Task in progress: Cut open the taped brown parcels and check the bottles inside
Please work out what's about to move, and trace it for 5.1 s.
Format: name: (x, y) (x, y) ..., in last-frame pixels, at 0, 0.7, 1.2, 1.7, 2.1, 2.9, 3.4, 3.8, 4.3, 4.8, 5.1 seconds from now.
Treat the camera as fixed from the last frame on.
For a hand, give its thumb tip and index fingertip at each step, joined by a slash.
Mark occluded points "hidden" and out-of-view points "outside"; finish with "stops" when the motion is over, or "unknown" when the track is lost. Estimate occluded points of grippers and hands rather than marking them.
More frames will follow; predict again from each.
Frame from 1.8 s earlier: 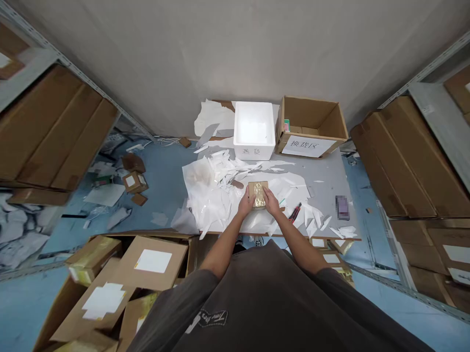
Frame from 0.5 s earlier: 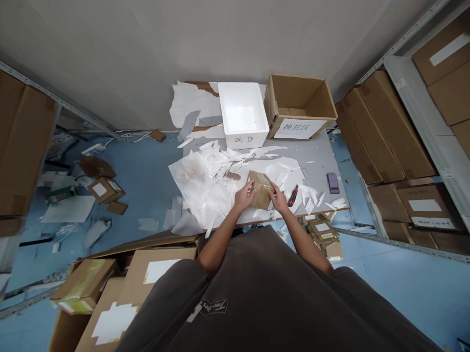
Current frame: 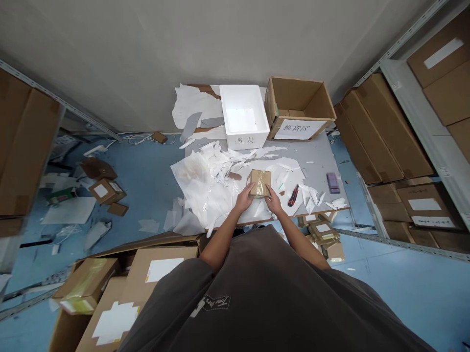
small taped brown parcel: (260, 183) (258, 190) (266, 191) (266, 189) (266, 188) (268, 187) (261, 192) stops
red and black utility knife: (293, 196) (293, 196) (293, 197) (271, 180) (277, 185) (289, 195) (292, 202) (294, 200) (293, 203) (297, 202) (289, 197)
left hand: (255, 197)/(254, 183) (254, 205)/(254, 180) (266, 205)/(255, 181) (270, 204)/(257, 180) (272, 202)/(258, 180) (269, 203)/(274, 193) (267, 205)/(268, 195) (267, 206)/(268, 194) (268, 206)/(267, 195) (273, 199)/(268, 184) (271, 195)/(266, 182)
right hand: (266, 198)/(266, 185) (279, 196)/(280, 187) (292, 193)/(295, 193) (269, 177)/(268, 175) (267, 191)/(265, 185) (278, 194)/(284, 189) (281, 194)/(281, 195) (281, 198)/(281, 199) (281, 201)/(283, 202) (290, 194)/(288, 197) (285, 199)/(283, 198)

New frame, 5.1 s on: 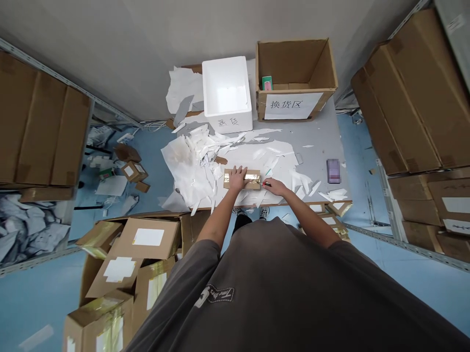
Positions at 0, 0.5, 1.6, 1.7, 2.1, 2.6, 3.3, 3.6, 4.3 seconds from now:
red and black utility knife: (268, 185) (291, 171) hidden hidden (267, 192) (261, 184) (263, 189) (267, 194) (265, 195)
left hand: (251, 182)/(247, 168) (250, 181)/(248, 169) (241, 185)/(245, 183) (242, 187)/(244, 183) (243, 194)/(244, 182) (243, 195)/(242, 178) (242, 197)/(242, 181) (242, 197)/(241, 178) (241, 198)/(242, 183)
right hand: (263, 186)/(263, 186) (285, 173)/(285, 173) unknown

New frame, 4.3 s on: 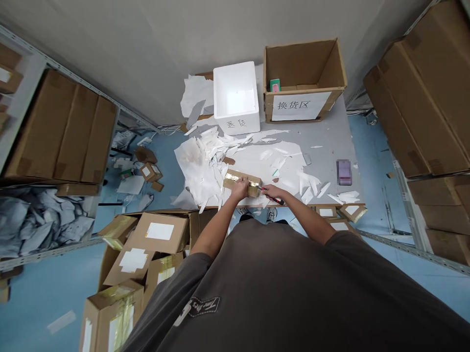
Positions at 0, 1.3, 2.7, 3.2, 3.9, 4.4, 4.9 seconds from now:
small taped brown parcel: (242, 183) (243, 182) (243, 182) (244, 183) (251, 176) (248, 174) (250, 171)
red and black utility knife: (271, 195) (272, 190) (264, 183) (269, 181) (269, 183) (262, 188) (271, 182)
left hand: (247, 197)/(248, 182) (252, 193)/(252, 186) (253, 180)/(248, 172) (252, 180)/(247, 171) (254, 186)/(241, 176) (242, 184)/(243, 181) (249, 181)/(250, 179)
right hand: (257, 193)/(263, 193) (261, 192)/(265, 190) (265, 184)/(267, 182) (256, 184)/(263, 183) (260, 174)/(261, 175) (255, 180)/(254, 178) (263, 176)/(262, 174)

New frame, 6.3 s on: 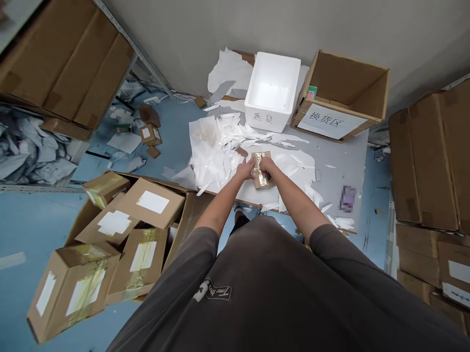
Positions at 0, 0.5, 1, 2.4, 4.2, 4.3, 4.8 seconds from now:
small taped brown parcel: (262, 169) (263, 170) (261, 170) (253, 175) (250, 177) (251, 173) (254, 172)
red and black utility knife: hidden (278, 204) hidden (276, 206) (269, 187) (270, 171) (269, 187)
left hand: (257, 182)/(258, 159) (256, 182)/(256, 159) (255, 187)/(266, 179) (256, 186)/(266, 168) (253, 179)/(252, 170) (248, 182)/(247, 171) (247, 183)/(256, 184)
right hand: (258, 168)/(261, 167) (262, 188)/(264, 188) unknown

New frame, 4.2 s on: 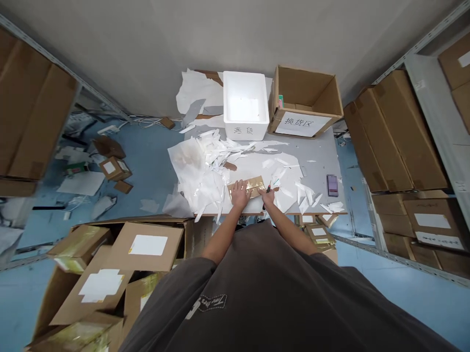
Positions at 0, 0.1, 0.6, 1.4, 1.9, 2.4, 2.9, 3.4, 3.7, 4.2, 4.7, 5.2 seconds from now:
red and black utility knife: (267, 194) (264, 178) (267, 193) (269, 201) (273, 209) (279, 205) (267, 199) (275, 196) (280, 194) (289, 190) stops
left hand: (250, 190)/(246, 181) (246, 194)/(242, 184) (245, 196)/(254, 194) (250, 200)/(253, 190) (250, 199)/(254, 190) (252, 196)/(255, 180) (254, 189)/(252, 181) (252, 188)/(251, 181) (252, 188)/(250, 181) (253, 189)/(251, 180) (229, 185)/(227, 178) (234, 193)/(235, 183)
right hand: (256, 188)/(262, 189) (255, 178)/(262, 178) (257, 192)/(265, 190) (262, 197)/(264, 200) (260, 202)/(265, 206) (273, 198)/(273, 203) (264, 201)/(264, 196) unknown

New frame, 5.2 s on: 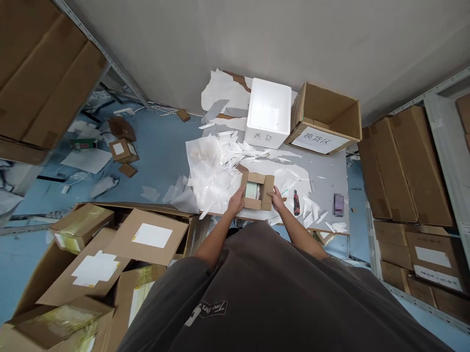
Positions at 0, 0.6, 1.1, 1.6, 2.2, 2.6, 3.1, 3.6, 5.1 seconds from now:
small taped brown parcel: (256, 191) (255, 194) (255, 191) (255, 190) (253, 187) (246, 186) stops
small green and white product box: (252, 191) (252, 191) (252, 191) (252, 191) (251, 183) (264, 182) (284, 196) (299, 202) (298, 199)
left hand: (244, 197)/(246, 186) (250, 214)/(249, 199) (251, 212)/(249, 211) (252, 211)/(249, 210) (250, 209)/(248, 208) (243, 205)/(241, 203) (255, 208)/(256, 198) (278, 205)/(284, 194) (273, 198)/(279, 186)
right hand: (266, 191)/(269, 183) (266, 193)/(266, 193) (258, 186)/(252, 173) (255, 187)/(251, 174) (245, 195)/(251, 176) (261, 187)/(270, 167) (276, 195)/(278, 190) unknown

